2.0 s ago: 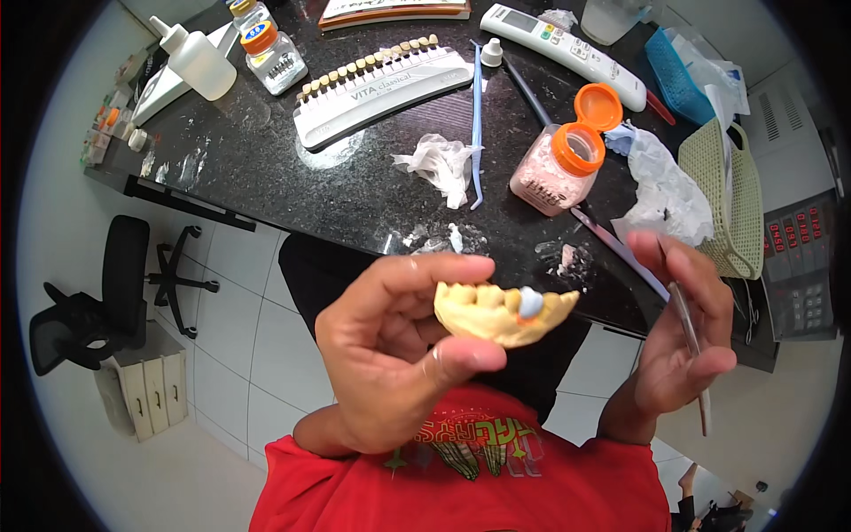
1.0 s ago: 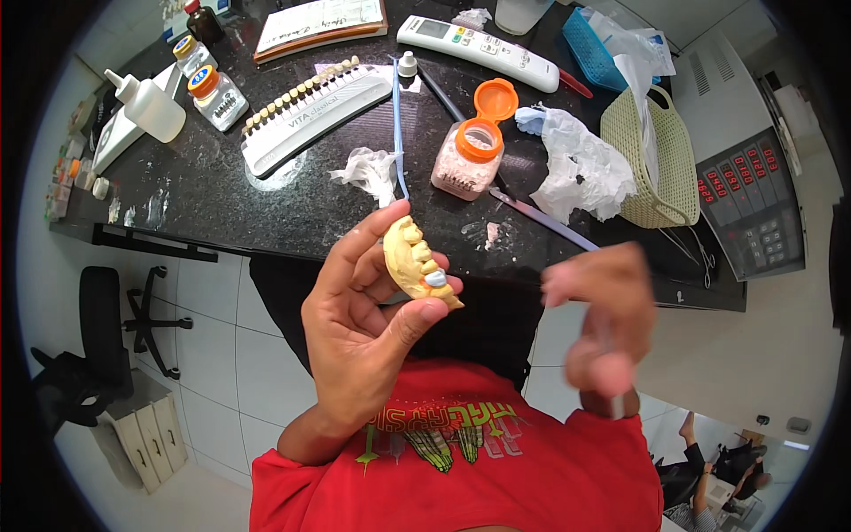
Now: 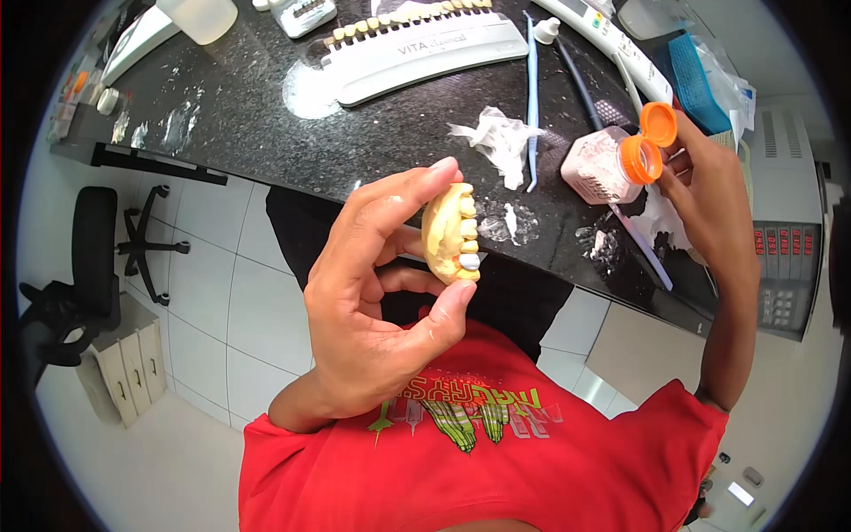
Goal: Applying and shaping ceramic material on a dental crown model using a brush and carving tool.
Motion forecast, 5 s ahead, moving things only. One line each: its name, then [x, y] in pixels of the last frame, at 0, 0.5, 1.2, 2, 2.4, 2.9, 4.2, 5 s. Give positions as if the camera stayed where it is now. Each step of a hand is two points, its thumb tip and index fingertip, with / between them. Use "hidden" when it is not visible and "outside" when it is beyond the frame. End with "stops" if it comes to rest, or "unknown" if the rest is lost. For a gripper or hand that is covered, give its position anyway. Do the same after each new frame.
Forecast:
yellow dental cast with ceramic crown: [451, 234] [448, 234] [410, 229] [461, 232] [461, 237] [459, 239] [473, 253] [471, 254]
silver metal carving knife: [634, 101] [612, 111] stops
black ceramic application brush: [585, 96] [585, 96] [593, 99] [612, 292] [599, 274] [601, 277] [566, 291] [563, 289]
left hand: [457, 284]/[437, 168] [458, 286]/[446, 169] [442, 283]/[404, 169] [469, 281]/[451, 172] [483, 288]/[442, 178] [486, 296]/[440, 179] [473, 299]/[472, 197] [478, 299]/[470, 199]
right hand: [648, 167]/[662, 137] [646, 176]/[659, 158] [622, 142]/[621, 122] [571, 294]/[579, 267] [571, 287]/[593, 271] [574, 296]/[590, 275] [573, 335]/[589, 303] [571, 333]/[587, 301]

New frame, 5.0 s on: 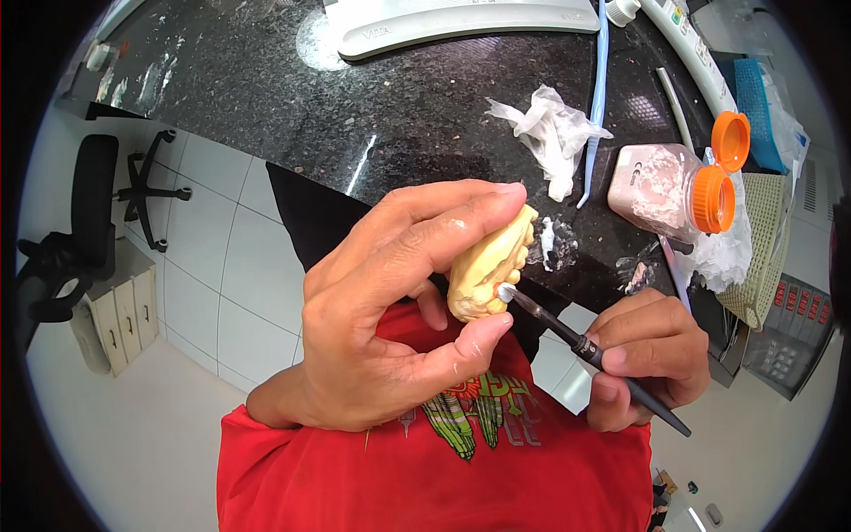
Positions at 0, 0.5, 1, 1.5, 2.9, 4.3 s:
yellow dental cast with ceramic crown: [488, 267] [488, 267] [488, 267] [488, 265] [456, 261] [468, 251]
left hand: [487, 320]/[498, 199] [482, 318]/[500, 199] [486, 319]/[499, 199] [490, 321]/[503, 198] [462, 314]/[465, 196] [469, 294]/[494, 183]

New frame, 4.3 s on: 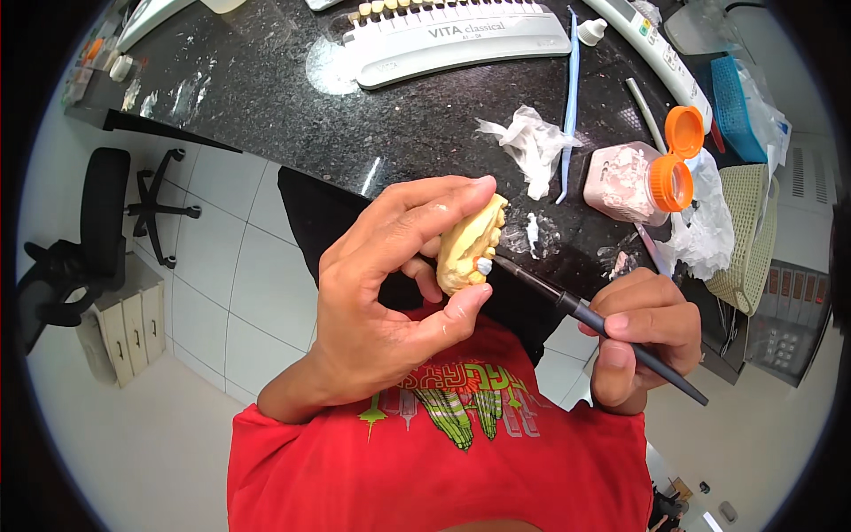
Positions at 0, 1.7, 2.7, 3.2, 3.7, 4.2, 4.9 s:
black ceramic application brush: [601, 326] [590, 335] [590, 331] [595, 334] [594, 342] stops
left hand: [472, 286]/[488, 188] [467, 292]/[483, 192] [468, 293]/[484, 193] [467, 292]/[483, 192] [477, 296]/[483, 192] [486, 300]/[486, 193] [488, 303]/[487, 191]
right hand: [595, 332]/[619, 317] [585, 343]/[605, 331] [588, 341]/[609, 329] [587, 345]/[609, 333] [587, 358]/[609, 343] [581, 360]/[600, 346] [581, 359]/[599, 346]

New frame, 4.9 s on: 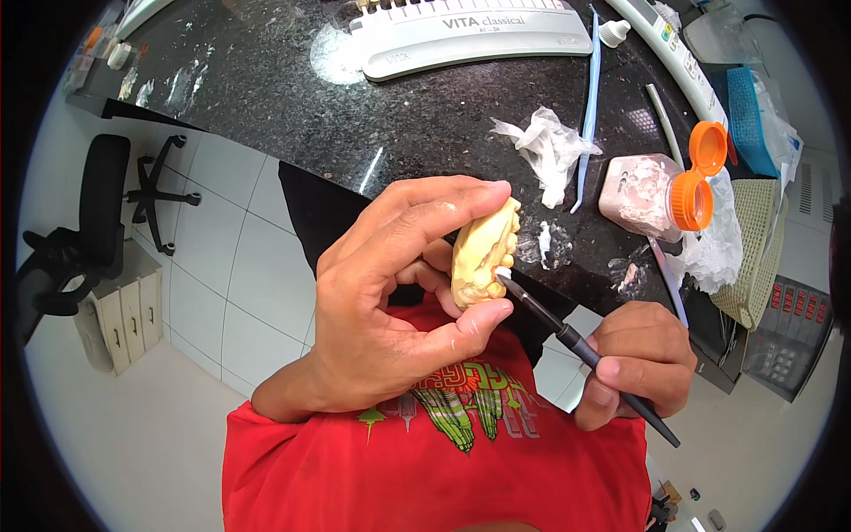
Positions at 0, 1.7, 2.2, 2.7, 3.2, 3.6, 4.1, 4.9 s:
yellow dental cast with ceramic crown: [484, 254] hidden [484, 254] [477, 253] [551, 309] [640, 313] [666, 308] [672, 313]
black ceramic application brush: [592, 358] [591, 364] [590, 360] [608, 356] [725, 334] [733, 293] [721, 338] [716, 343]
large crumpled white tissue: [714, 246] [714, 246] [714, 246] [714, 246] [714, 246] [745, 255] [749, 286] [744, 289]
right hand: [584, 373]/[604, 361] [581, 373]/[602, 365] [584, 373]/[603, 360] [602, 393]/[632, 373] [697, 305]/[723, 286] [715, 261]/[729, 256] [683, 340]/[704, 314] [665, 352]/[700, 328]

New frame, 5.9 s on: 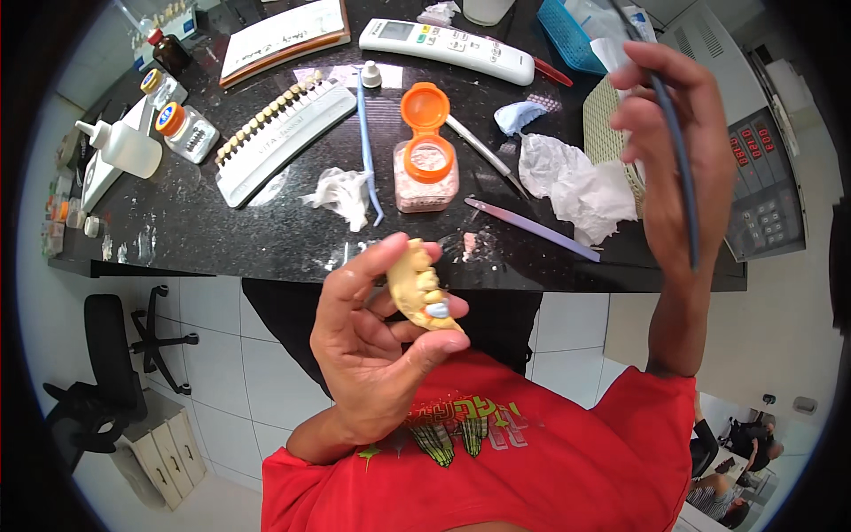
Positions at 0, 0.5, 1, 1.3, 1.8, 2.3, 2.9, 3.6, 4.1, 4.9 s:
yellow dental cast with ceramic crown: [419, 286] [334, 262] [339, 252] [332, 248] [334, 253] [367, 304] [378, 304] [387, 331] [381, 335] [388, 326]
silver metal carving knife: [488, 156] [488, 156] [488, 156] [478, 133] [567, 56] [546, 350] [519, 369] [506, 394] [497, 397] [513, 414]
black ceramic application brush: [675, 133] [506, 119] [516, 129] stops
left hand: [461, 340]/[391, 234] [318, 283]/[297, 210] [329, 276]/[306, 207] [326, 272]/[296, 205] [337, 281]/[290, 218] [400, 338]/[307, 285] [410, 325]/[316, 301] [435, 357]/[320, 332] [432, 352]/[317, 342] [419, 359]/[315, 294]
right hand: [638, 102]/[627, 60] [520, 144]/[526, 117] [525, 152]/[529, 140] [503, 164]/[504, 149] [567, 117]/[567, 87] [644, 410]/[562, 246] [459, 358]/[500, 339] [455, 369]/[483, 358] [445, 370]/[472, 358] [470, 385]/[495, 374]

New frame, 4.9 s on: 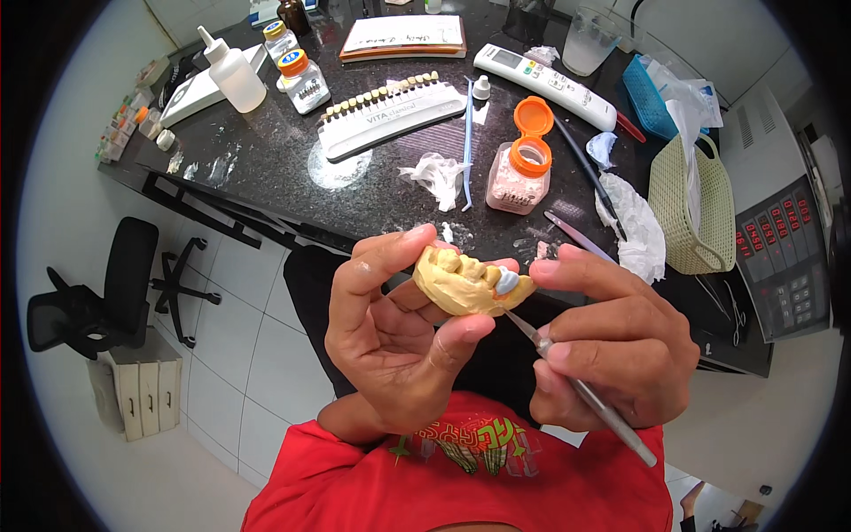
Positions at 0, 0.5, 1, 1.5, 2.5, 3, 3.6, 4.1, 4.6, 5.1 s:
yellow dental cast with ceramic crown: [468, 283] [474, 288] [471, 282] [469, 276] [473, 291] [382, 264] [398, 260] [389, 252] [401, 253] [416, 259]
silver metal carving knife: [577, 383] [586, 388] [589, 377] [587, 372] [582, 185] [573, 186] stops
black ceramic application brush: [592, 177] [592, 177] [592, 177] [592, 177] [592, 177] [604, 173] [749, 187] [585, 322] [581, 331] [581, 336]
left hand: [484, 329]/[410, 232] [493, 331]/[418, 233] [492, 326]/[418, 230] [485, 320]/[421, 218] [465, 342]/[429, 231] [360, 271]/[351, 220] [428, 298]/[379, 216] [415, 276]/[373, 203] [431, 292]/[383, 206] [443, 312]/[402, 215]
right hand: [530, 361]/[566, 340] [541, 360]/[576, 344] [546, 347]/[573, 330] [541, 345]/[570, 326] [607, 231]/[602, 186] [608, 180]/[615, 170] [694, 151]/[707, 147] [513, 289]/[520, 267] stops

